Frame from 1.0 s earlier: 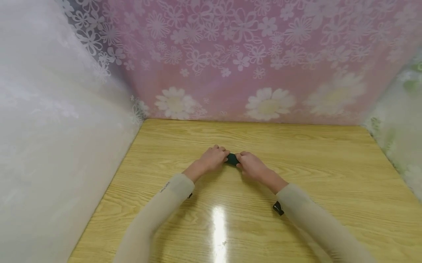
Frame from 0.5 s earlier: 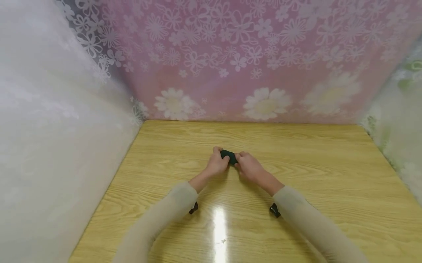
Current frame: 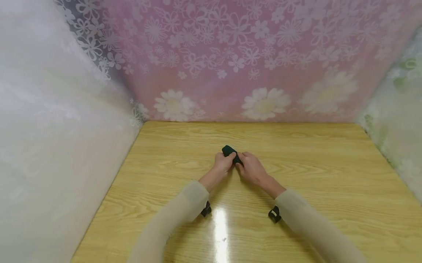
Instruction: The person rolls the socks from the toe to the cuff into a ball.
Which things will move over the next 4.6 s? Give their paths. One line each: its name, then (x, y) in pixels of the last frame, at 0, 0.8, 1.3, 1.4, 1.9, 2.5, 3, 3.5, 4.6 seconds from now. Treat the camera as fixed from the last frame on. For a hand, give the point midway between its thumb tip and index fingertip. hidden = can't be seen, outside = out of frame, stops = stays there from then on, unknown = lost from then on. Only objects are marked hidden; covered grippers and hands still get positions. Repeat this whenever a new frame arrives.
dark green sock bundle with yellow patch: (233, 155) (239, 150) (244, 152) (245, 150) (243, 149) (250, 147) (249, 148) (249, 154) (247, 154)
left hand: (237, 152) (241, 144) (244, 146) (244, 148) (250, 147) (254, 141) (252, 142) (253, 150) (252, 149)
right hand: (241, 158) (243, 156) (248, 155) (249, 155) (251, 155) (254, 153) (256, 151) (260, 151) (253, 151)

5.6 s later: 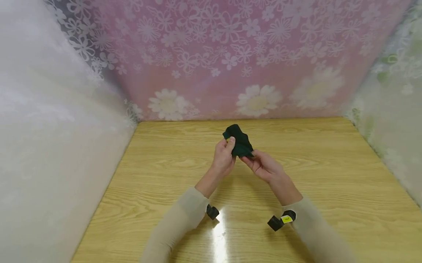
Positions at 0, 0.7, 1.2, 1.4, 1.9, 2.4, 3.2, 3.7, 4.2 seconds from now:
dark green sock bundle with yellow patch: (239, 142) (240, 142) (241, 139) (239, 141) (240, 145) (245, 144) (247, 141) (248, 141) (242, 134)

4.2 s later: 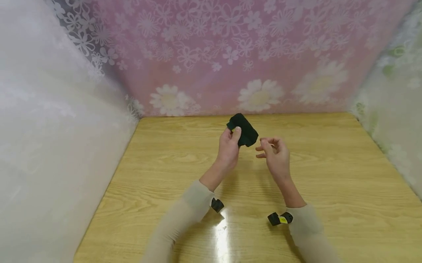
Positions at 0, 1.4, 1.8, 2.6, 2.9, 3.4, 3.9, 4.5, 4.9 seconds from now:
dark green sock bundle with yellow patch: (243, 130) (245, 139) (245, 136) (249, 140) (255, 139) (253, 139) (247, 138) (249, 141) (253, 140)
left hand: (246, 126) (244, 135) (244, 131) (245, 133) (246, 136) (253, 145) (246, 142) (240, 137) (242, 139)

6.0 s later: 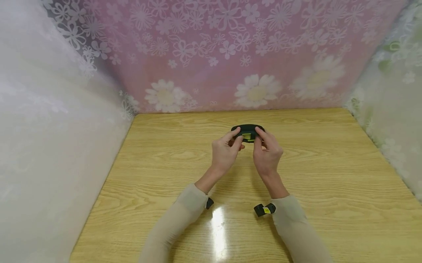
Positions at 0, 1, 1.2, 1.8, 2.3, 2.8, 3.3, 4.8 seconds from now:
dark green sock bundle with yellow patch: (248, 134) (249, 137) (249, 137) (241, 136) (241, 139) (237, 142) (244, 137) (248, 144)
left hand: (246, 132) (242, 141) (242, 141) (242, 137) (241, 141) (237, 140) (243, 139) (246, 144)
right hand: (262, 131) (260, 138) (260, 139) (257, 137) (255, 142) (257, 148) (263, 140) (255, 145)

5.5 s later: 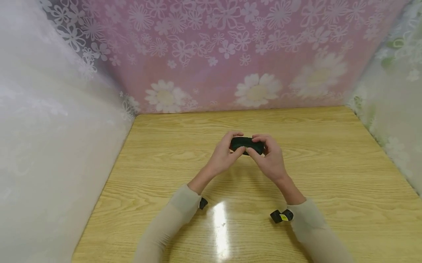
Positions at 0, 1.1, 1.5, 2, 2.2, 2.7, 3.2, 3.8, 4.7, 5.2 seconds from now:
left hand: (249, 142) (244, 146) (241, 144) (244, 144) (244, 149) (245, 150) (243, 140) (238, 142) (242, 144) unknown

